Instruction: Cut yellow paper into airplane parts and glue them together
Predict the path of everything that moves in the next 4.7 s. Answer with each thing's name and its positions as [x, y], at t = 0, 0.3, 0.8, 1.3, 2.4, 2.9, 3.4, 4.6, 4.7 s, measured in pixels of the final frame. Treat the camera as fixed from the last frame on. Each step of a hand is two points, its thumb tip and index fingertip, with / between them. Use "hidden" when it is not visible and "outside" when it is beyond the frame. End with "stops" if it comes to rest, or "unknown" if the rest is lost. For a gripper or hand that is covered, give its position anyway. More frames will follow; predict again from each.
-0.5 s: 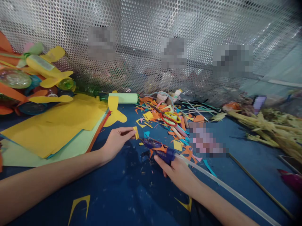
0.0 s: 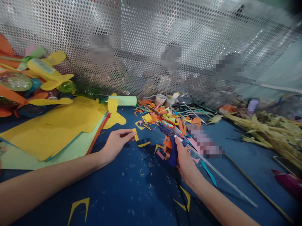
dark blue hot glue gun: [171, 142] [169, 144] [173, 143] hidden [177, 144] stops
small yellow paper strip: [135, 134] [136, 135] [136, 135] [136, 135] [138, 137] [139, 138] stops
left hand: [135, 133]/[136, 132] [135, 134]/[136, 133] [136, 135]/[136, 133] [136, 135]/[136, 132] [139, 138]/[138, 137] [138, 138]/[139, 135] [139, 139]/[139, 137] stops
right hand: [175, 139]/[164, 148] [167, 141]/[165, 147] [172, 142]/[168, 149] unknown

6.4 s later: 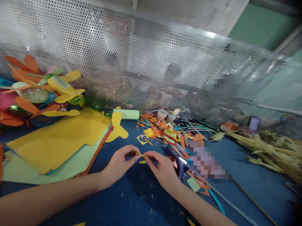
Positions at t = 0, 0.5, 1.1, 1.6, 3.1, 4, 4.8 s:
dark blue hot glue gun: [179, 162] [179, 162] [179, 162] [179, 162] [179, 162] [175, 156] [186, 150]
rounded yellow paper wing: [111, 136] [111, 136] [111, 136] [111, 136] [114, 134] [146, 178] [143, 171]
left hand: [139, 155]/[140, 156] [136, 149]/[137, 149] [139, 153]/[139, 153] [139, 153]/[139, 154] [117, 138]/[117, 136] [141, 189]/[148, 192] [137, 165]/[140, 153]
right hand: [147, 158]/[143, 156] [156, 139]/[152, 137] [188, 145]/[185, 149] [202, 149]/[203, 156] [166, 172]/[163, 174] [173, 163]/[182, 172] [186, 156]/[183, 158]

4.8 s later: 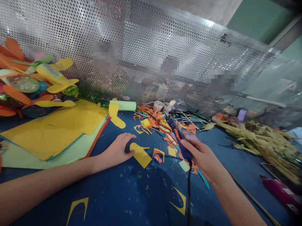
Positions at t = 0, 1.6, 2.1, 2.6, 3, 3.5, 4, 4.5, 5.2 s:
dark blue hot glue gun: [179, 136] [177, 140] [179, 140] [181, 139] [181, 139] [182, 140] [184, 142] [172, 145] [166, 143]
small yellow paper strip: hidden hidden hidden [167, 119] [165, 120] [157, 125] [149, 130] hidden hidden
left hand: [134, 151]/[138, 141] [164, 126]/[162, 127] [163, 119]/[162, 119] [169, 123]/[172, 115] [170, 125]/[170, 125] [165, 118]/[165, 117] [150, 135]/[149, 137] [132, 178]/[141, 163] [134, 168]/[135, 165]
right hand: [179, 141]/[176, 143] [171, 143]/[168, 143] unknown

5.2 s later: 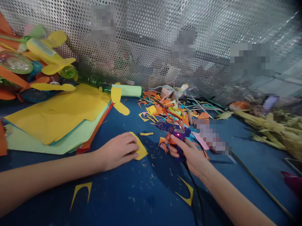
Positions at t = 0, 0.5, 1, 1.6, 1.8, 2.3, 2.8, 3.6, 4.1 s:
dark blue hot glue gun: [176, 134] [178, 133] [180, 133] [166, 150] [164, 149] [166, 149] [165, 148] [174, 150] [175, 150]
rounded yellow paper wing: [139, 148] [147, 155] [145, 158] stops
left hand: [138, 158]/[139, 154] [143, 157]/[143, 159] [144, 144]/[139, 142] [145, 193]/[150, 168] [146, 193]/[150, 168] [145, 192]/[150, 169] stops
right hand: [171, 136]/[167, 141] [173, 136]/[169, 140] [173, 136]/[170, 141] [161, 156]/[157, 150] [159, 155]/[154, 148] [160, 156]/[156, 147] [159, 156]/[154, 145] [170, 156]/[167, 156] [171, 156]/[170, 157]

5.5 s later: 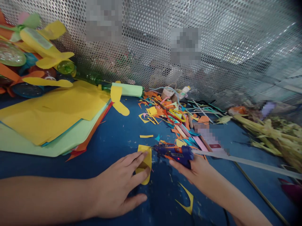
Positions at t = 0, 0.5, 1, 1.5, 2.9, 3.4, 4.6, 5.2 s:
dark blue hot glue gun: [176, 153] [189, 134] [170, 144] [169, 136] stops
small yellow paper strip: hidden hidden hidden [151, 120] [140, 147] stops
left hand: [145, 198]/[150, 174] [143, 198]/[150, 172] [143, 202]/[151, 171] [143, 201]/[150, 172] [145, 200]/[151, 170] [145, 198]/[150, 171] [143, 198]/[150, 171] [142, 185]/[149, 164]
right hand: [171, 159]/[169, 158] [181, 136]/[175, 141] [174, 139]/[178, 155] [153, 120]/[153, 121] [144, 148]/[144, 149] [143, 148]/[144, 150] [148, 145]/[146, 145] [146, 147]/[146, 147]

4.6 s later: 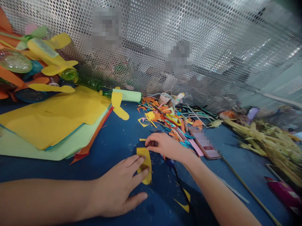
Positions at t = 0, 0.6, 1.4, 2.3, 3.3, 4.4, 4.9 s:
small yellow paper strip: [142, 149] [142, 150] [142, 150] [144, 150] [143, 148] [140, 141] [139, 141]
rounded yellow paper wing: [145, 166] [145, 166] [142, 167] [141, 167] [138, 165] [136, 157] [138, 156]
left hand: [145, 197]/[150, 172] [144, 185]/[149, 166] [139, 150]/[142, 151] [137, 151]/[138, 155] [137, 151]/[143, 150] [136, 142]/[138, 141] [137, 141]/[139, 141]
right hand: [148, 148]/[146, 148] [146, 149]/[146, 150] [149, 150]/[145, 151] [150, 151]/[150, 156] [147, 148]/[144, 148] [144, 144]/[143, 144] [145, 142]/[143, 143]

